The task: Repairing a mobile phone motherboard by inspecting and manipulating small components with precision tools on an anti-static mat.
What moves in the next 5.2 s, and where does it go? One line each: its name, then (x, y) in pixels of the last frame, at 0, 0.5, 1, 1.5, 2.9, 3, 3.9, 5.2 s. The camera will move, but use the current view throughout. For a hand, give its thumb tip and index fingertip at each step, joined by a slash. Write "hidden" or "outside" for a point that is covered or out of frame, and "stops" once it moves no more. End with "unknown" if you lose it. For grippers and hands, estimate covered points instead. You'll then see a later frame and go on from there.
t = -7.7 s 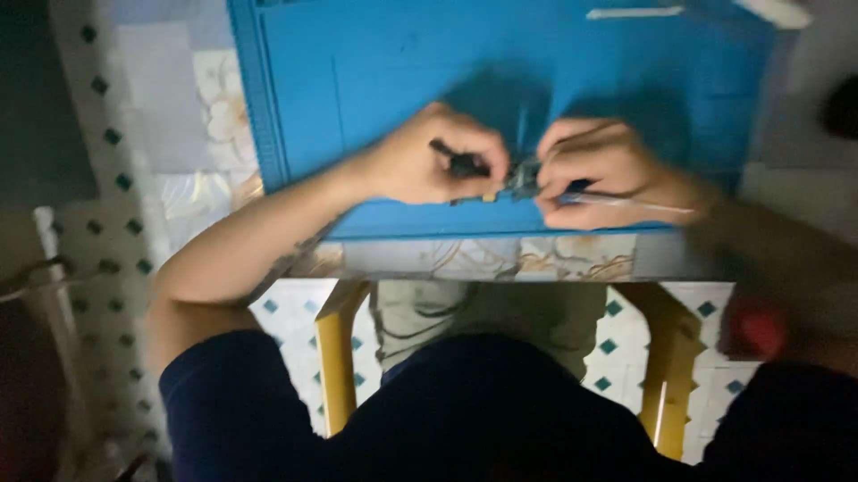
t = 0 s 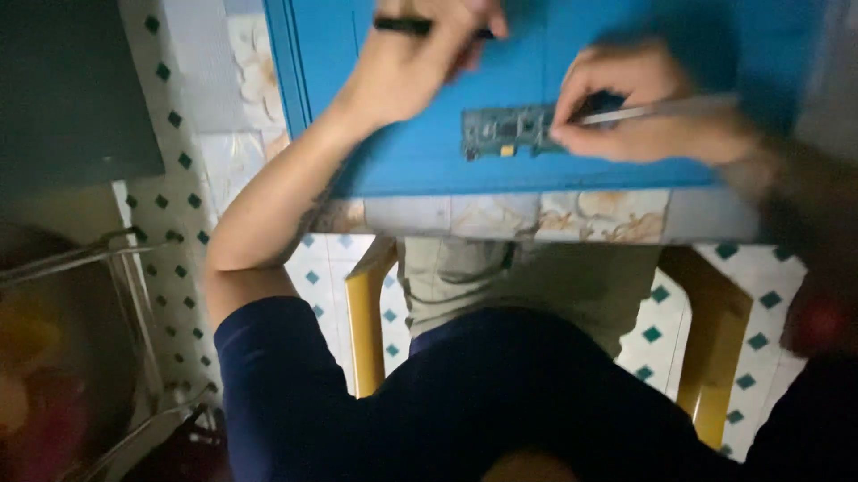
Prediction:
black tweezers: (422, 27) (440, 89) (451, 107) stops
slim silver metal precision knife: (650, 110) (638, 85) (642, 101) (633, 113) stops
left hand: (462, 15)/(496, 38) (488, 109)/(493, 95) (501, 127)/(503, 122) stops

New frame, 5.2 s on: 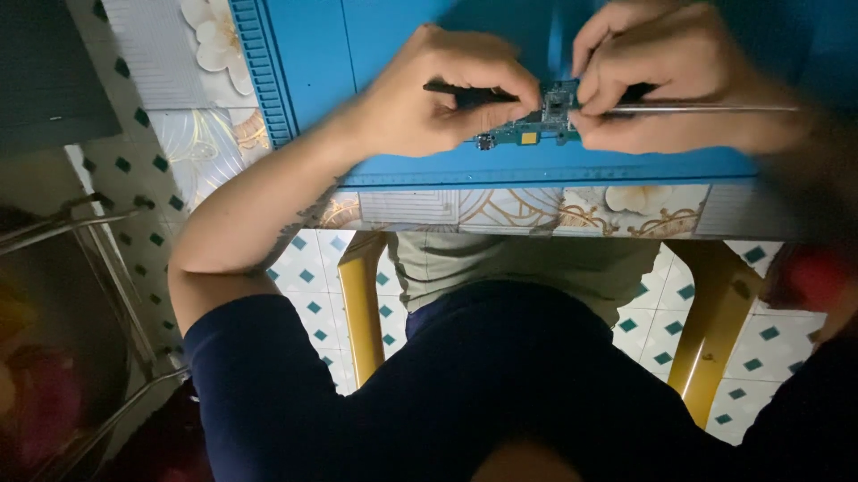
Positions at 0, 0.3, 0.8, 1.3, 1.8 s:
black tweezers: (471, 94) (469, 89) (470, 94) (472, 93) (426, 81)
slim silver metal precision knife: (685, 108) (687, 99) (686, 97) (693, 93) (698, 74)
left hand: (534, 115)/(538, 112) (532, 108)/(539, 101) (532, 107)/(538, 104) (532, 112)/(541, 102) (487, 106)/(490, 102)
right hand: (568, 118)/(596, 110) (574, 107)/(598, 96) (569, 104)/(602, 96) (575, 104)/(605, 95) (581, 87)/(599, 75)

